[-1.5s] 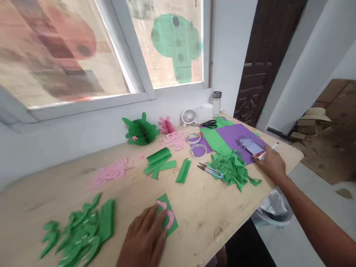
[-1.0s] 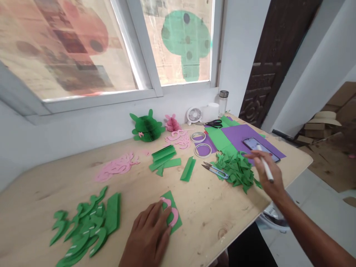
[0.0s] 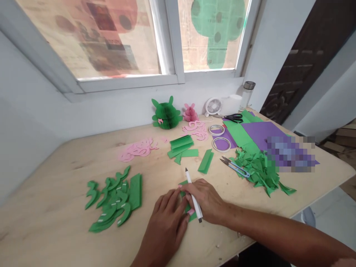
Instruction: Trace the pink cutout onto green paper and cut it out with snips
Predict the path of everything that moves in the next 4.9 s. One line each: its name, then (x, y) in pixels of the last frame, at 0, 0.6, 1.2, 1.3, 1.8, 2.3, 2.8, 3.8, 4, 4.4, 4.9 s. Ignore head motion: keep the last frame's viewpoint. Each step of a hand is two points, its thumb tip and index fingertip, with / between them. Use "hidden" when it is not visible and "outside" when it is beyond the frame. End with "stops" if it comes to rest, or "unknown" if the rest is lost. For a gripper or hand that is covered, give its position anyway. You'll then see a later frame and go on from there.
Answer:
white marker pen: (194, 195) (202, 176) (192, 183) (192, 182) (192, 181) (191, 180) (191, 181) (191, 180) (191, 180) (193, 176) (194, 176)
left hand: (186, 213)/(190, 200) (187, 216)/(191, 198) (187, 216)/(189, 196) (187, 216)/(189, 197) (187, 216)/(191, 201) (187, 216)/(189, 202) (188, 215)/(188, 200) (193, 220)/(190, 201) stops
right hand: (188, 197)/(181, 194) (191, 174)/(185, 168) (181, 181)/(178, 177) (181, 181)/(178, 176) (181, 180)/(178, 177) (180, 179)/(178, 177) (180, 180)/(178, 176) (179, 178)/(177, 177) (180, 178)/(179, 177) (183, 174)/(180, 170) (186, 174)/(181, 172)

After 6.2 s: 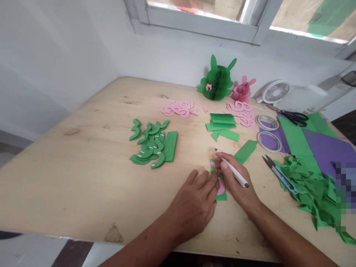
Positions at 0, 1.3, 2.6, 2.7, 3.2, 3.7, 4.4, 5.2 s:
left hand: (217, 201)/(221, 184) (222, 207)/(223, 186) (216, 194)/(219, 191) (216, 194)/(218, 194) (216, 194)/(217, 197) (215, 194)/(217, 197) stops

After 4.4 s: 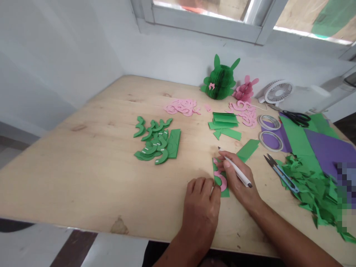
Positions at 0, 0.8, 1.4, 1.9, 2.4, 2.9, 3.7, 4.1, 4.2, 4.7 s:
white marker pen: (235, 168) (236, 168) (235, 167) (234, 167) (234, 167) (234, 168) (235, 168) (239, 168) (241, 175) (242, 192)
left hand: (217, 192)/(219, 193) (216, 193)/(219, 194) (217, 194)/(220, 195) (221, 199)/(224, 186) (219, 198)/(224, 186) (206, 187)/(218, 185) (213, 183)/(221, 182) (215, 185)/(217, 184) (215, 185)/(215, 186) (216, 186)/(214, 187)
right hand: (225, 162)/(219, 154) (225, 162)/(219, 155) (224, 163)/(219, 155) (224, 163)/(219, 156) (224, 162)/(217, 155) (223, 162)/(218, 156) (224, 162)/(218, 155) (228, 163)/(221, 155) (228, 172)/(220, 164) (233, 185)/(225, 177)

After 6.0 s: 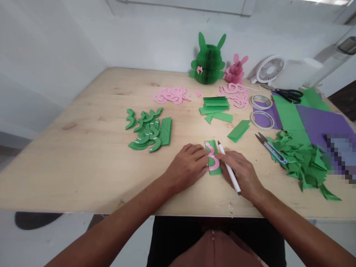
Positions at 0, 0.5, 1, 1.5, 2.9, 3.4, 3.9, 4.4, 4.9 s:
white marker pen: (229, 168) (229, 168) (230, 168) (229, 174) (228, 174) (228, 177) (228, 177) stops
right hand: (222, 164)/(212, 156) (223, 165)/(212, 156) (223, 164)/(213, 156) (224, 168)/(212, 161) (222, 169)/(213, 164) (223, 169)/(211, 164) (222, 170)/(212, 166) stops

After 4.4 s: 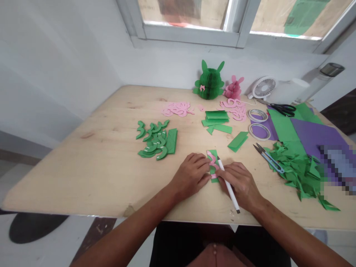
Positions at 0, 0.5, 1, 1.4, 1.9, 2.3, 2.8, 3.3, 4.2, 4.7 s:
white marker pen: (229, 185) (229, 186) (228, 186) (228, 187) (228, 187) (228, 187) (228, 187) (228, 186) (218, 163) (217, 162)
left hand: (211, 175)/(210, 175) (211, 175)/(210, 175) (209, 174)/(210, 176) (209, 173)/(210, 176) (209, 173)/(210, 175) (210, 173)/(209, 176) (211, 174)/(209, 175) (211, 175)/(215, 170) stops
right hand: (222, 177)/(214, 175) (222, 178)/(214, 176) (223, 178)/(214, 176) (222, 178)/(214, 176) (222, 178)/(213, 176) (222, 178)/(213, 176) (222, 178)/(213, 176) (222, 178)/(212, 175) (214, 160)/(206, 154) (214, 161)/(206, 154)

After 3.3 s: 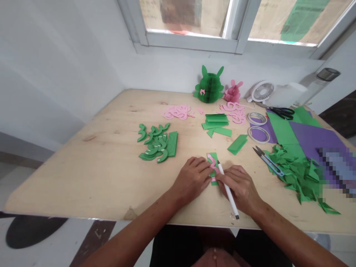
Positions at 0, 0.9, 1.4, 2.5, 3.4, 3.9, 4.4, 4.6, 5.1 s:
white marker pen: (228, 189) (218, 166) (217, 165) (217, 165) (217, 163) (220, 162) (220, 164) (219, 164) (217, 166)
right hand: (222, 181)/(212, 178) (214, 162)/(206, 157) stops

